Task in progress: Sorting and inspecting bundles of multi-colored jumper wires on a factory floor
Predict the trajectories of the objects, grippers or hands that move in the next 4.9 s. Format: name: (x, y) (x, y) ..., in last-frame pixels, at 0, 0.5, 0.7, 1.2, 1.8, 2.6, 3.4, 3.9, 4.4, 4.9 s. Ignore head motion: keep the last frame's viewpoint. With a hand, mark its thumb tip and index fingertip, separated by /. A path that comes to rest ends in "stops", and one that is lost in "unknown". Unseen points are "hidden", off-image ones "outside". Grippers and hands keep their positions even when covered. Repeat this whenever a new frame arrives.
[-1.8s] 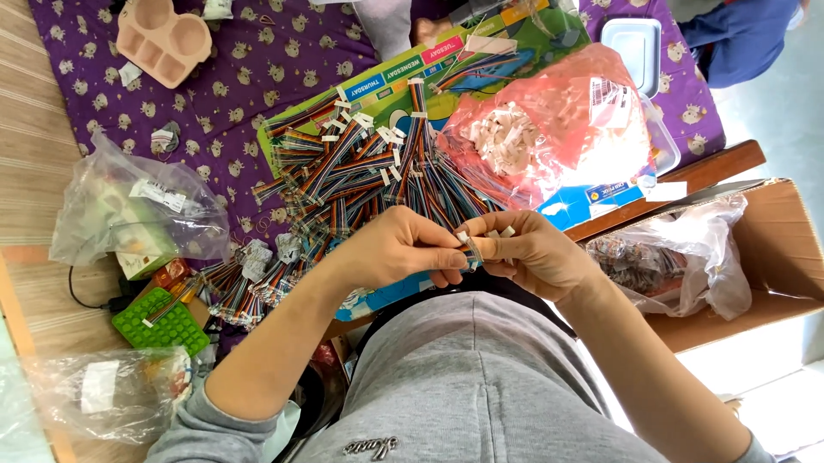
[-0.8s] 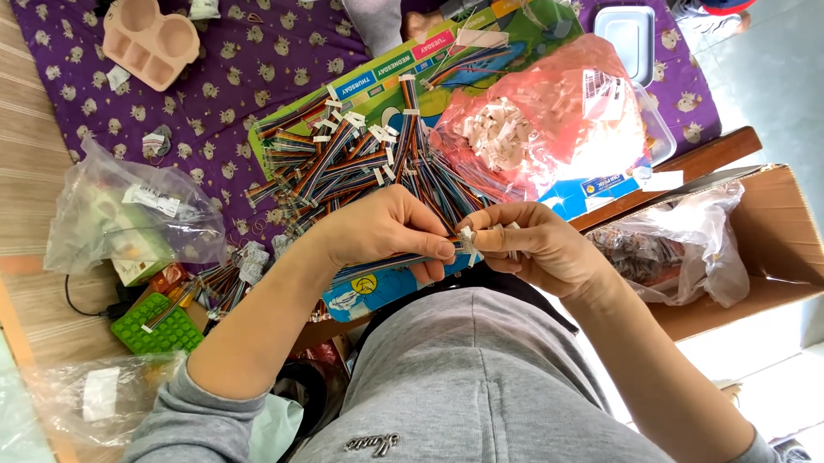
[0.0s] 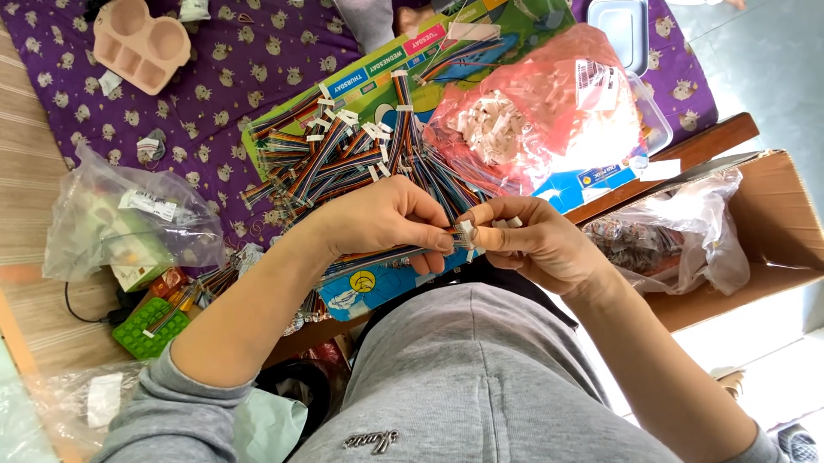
multi-colored ribbon wire: (390, 256) (388, 260) (387, 265) (388, 269) (389, 264) (393, 249) (381, 233) (318, 164) hidden hidden
handful of small white plastic connectors: (507, 225) (507, 225) (506, 226) (505, 229) (493, 232) (491, 229) (493, 218) (471, 237) (487, 227) (503, 218)
left hand: (451, 251)/(459, 254) (452, 253)/(462, 259) (448, 251)/(454, 258) (447, 249)/(455, 266) (441, 238)/(446, 260) (437, 232)/(421, 252) (441, 222)/(433, 231) (368, 159)/(363, 146) (466, 221)/(475, 205) (453, 191)/(464, 196)
right hand: (472, 237)/(465, 224) (469, 240)/(467, 230) (467, 238)/(470, 230) (462, 238)/(464, 230) (454, 239)/(458, 232) (453, 232)/(456, 229) (456, 222)/(457, 218) (454, 240)/(463, 231) (514, 170)/(511, 147) (486, 217)/(495, 223)

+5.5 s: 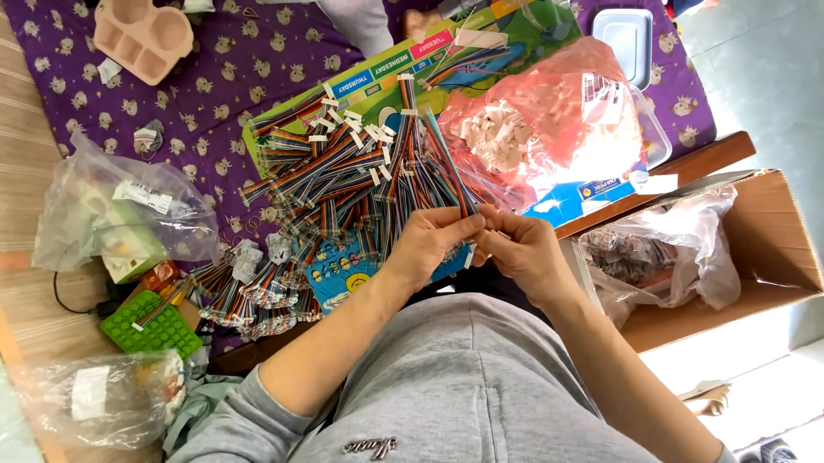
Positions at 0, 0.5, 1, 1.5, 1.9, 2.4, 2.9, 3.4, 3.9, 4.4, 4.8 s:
multi-colored ribbon wire: (449, 167) (446, 224) (451, 251) (447, 260) (442, 251) (437, 257) (416, 266) (409, 261) (407, 259) (405, 257) (400, 258)
handful of small white plastic connectors: hidden hidden hidden hidden hidden (508, 246) (506, 257) (524, 261) (527, 259) (523, 261) (519, 265)
left hand: (487, 219)/(494, 215) (470, 178)/(479, 183) (477, 225)/(481, 224) (483, 232)/(489, 227) (484, 220)/(489, 218) (471, 242)/(480, 242) (471, 265)/(476, 269) (465, 260)/(467, 263) (468, 256)/(471, 260) (466, 255)/(468, 263) (459, 259)/(463, 264)
right hand: (478, 235)/(471, 233) (502, 212)/(503, 235) (477, 182)/(478, 224) (481, 192)/(485, 223) (492, 189)/(488, 206) (481, 219)/(474, 199) (473, 238)/(459, 214) (491, 246)/(481, 232) (496, 244)/(485, 230) (489, 244)/(477, 228) (479, 246)/(471, 229)

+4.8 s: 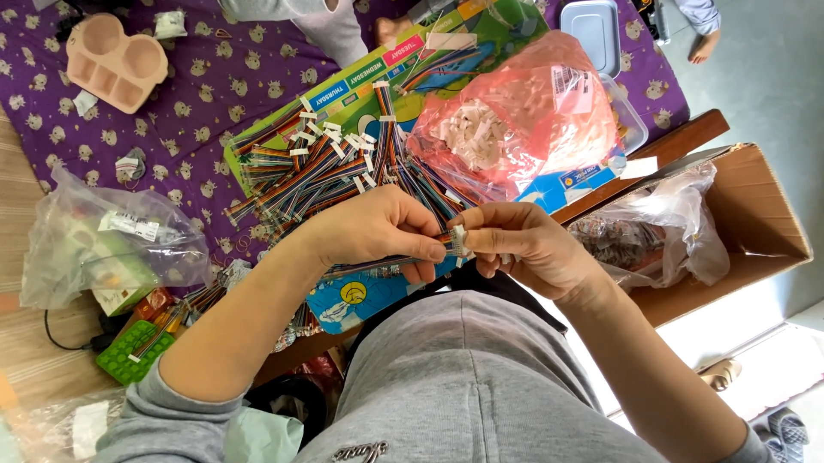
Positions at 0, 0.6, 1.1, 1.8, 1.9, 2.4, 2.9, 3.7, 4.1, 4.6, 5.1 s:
left hand: (444, 260)/(449, 264) (441, 270)/(445, 274) (442, 269)/(448, 274) (453, 254)/(456, 256) (454, 250)/(458, 254) (452, 252)/(456, 254) (448, 245)/(456, 243) (450, 255)/(454, 256) (445, 273)/(445, 274) stops
right hand: (464, 245)/(454, 229) (462, 250)/(452, 236) (462, 251)/(454, 235) (467, 224)/(455, 223) (467, 225)/(457, 226) (461, 219)/(463, 250) (470, 221)/(456, 215) (456, 249)/(450, 242) (468, 250)/(462, 240) stops

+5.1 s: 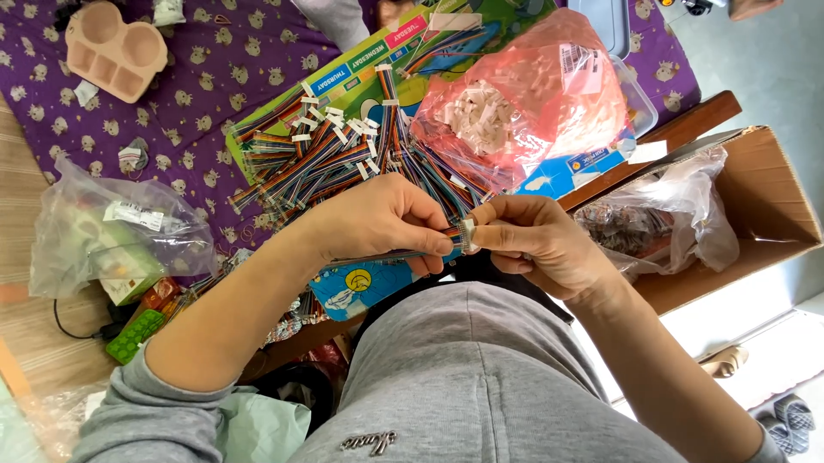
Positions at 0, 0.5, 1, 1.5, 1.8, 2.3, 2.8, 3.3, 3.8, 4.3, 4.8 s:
multi-colored ribbon wire: (390, 255) (395, 255) (391, 248) (391, 249) (391, 246) (378, 256) (302, 174) (326, 186) stops
multi-colored ribbon wire: hidden hidden hidden hidden hidden hidden hidden (462, 177) (431, 176) (425, 200) (415, 205)
handful of small white plastic connectors: (511, 227) (508, 216) (495, 221) (483, 220) (483, 220) (470, 233) hidden hidden hidden (479, 268) hidden
left hand: (451, 252)/(456, 258) (453, 239)/(455, 248) (439, 236)/(444, 254) (440, 226)/(439, 249) (428, 228)/(421, 250) (425, 235)/(409, 256) (323, 152)/(314, 138) (422, 204)/(428, 206) (448, 204)/(462, 201) (441, 226)/(452, 224) (448, 223)/(453, 227)
right hand: (472, 238)/(469, 228) (466, 225)/(468, 219) (460, 233)/(464, 226) (447, 224)/(451, 220) (452, 224)/(456, 217) (433, 233)/(436, 233) (486, 192)/(501, 221) (488, 200)/(494, 201) (458, 236)/(464, 243) (447, 247)/(446, 256) (445, 257)/(449, 269)

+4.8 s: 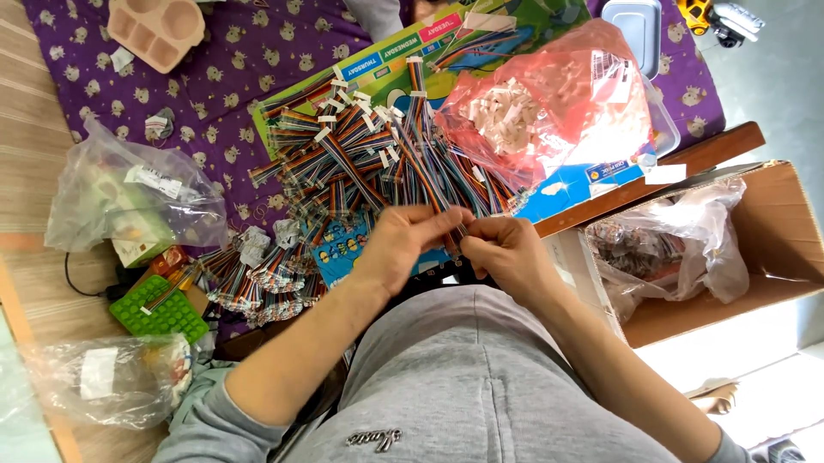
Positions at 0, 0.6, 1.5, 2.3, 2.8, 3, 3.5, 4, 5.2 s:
multi-colored ribbon wire: (434, 190) (465, 248) (470, 250) (457, 250) (429, 242) (423, 255) (412, 244) (405, 228) (398, 223)
left hand: (465, 210)/(469, 215) (495, 221)/(496, 229) (502, 211)/(507, 211) (507, 205)/(511, 209) (471, 206)/(477, 205) (473, 231)/(478, 229) (464, 225)/(466, 228) stops
right hand: (458, 245)/(461, 258) (506, 185)/(480, 186) (497, 171)/(494, 191) (508, 169)/(498, 190) (510, 203)/(476, 186) (488, 211)/(471, 193) (478, 213)/(461, 201) (481, 213)/(472, 203) (487, 216)/(478, 202)

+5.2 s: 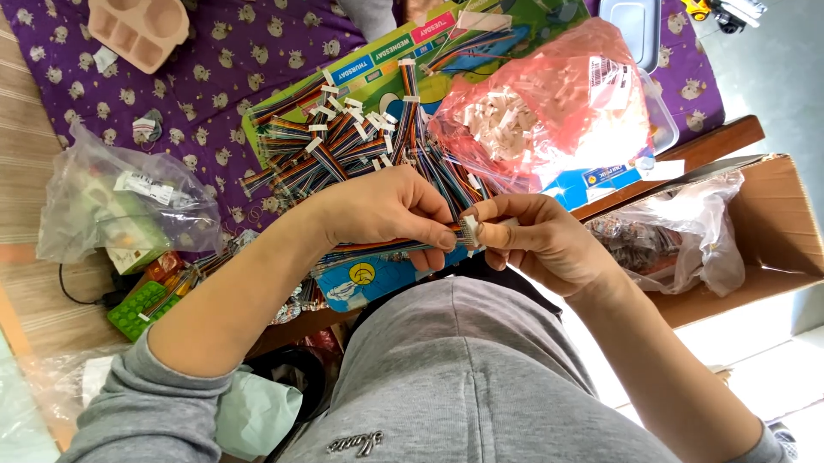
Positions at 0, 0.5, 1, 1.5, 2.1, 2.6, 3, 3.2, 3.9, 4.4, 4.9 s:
multi-colored ribbon wire: (386, 244) (387, 246) (385, 245) (389, 250) (394, 249) (401, 239) (392, 243) (391, 245) (395, 251) (307, 153) hidden
handful of small white plastic connectors: (507, 224) (507, 224) (504, 222) (505, 223) (498, 231) (499, 223) (485, 228) (483, 229) (489, 232) hidden hidden
left hand: (453, 246)/(462, 248) (450, 248)/(461, 251) (446, 244)/(455, 248) (447, 243)/(453, 253) (444, 243)/(446, 264) (450, 227)/(443, 249) (439, 226)/(426, 247) (441, 230)/(424, 249) (423, 226)/(426, 236) (337, 131)/(333, 121) (424, 244)/(423, 230)
right hand: (477, 236)/(468, 221) (473, 236)/(467, 222) (473, 235)/(470, 222) (467, 234)/(467, 223) (466, 238)/(465, 231) (462, 223)/(464, 217) (448, 225)/(452, 221) (446, 226)/(450, 222) (454, 229)/(449, 231) (475, 203)/(473, 213) (446, 234)/(458, 217)

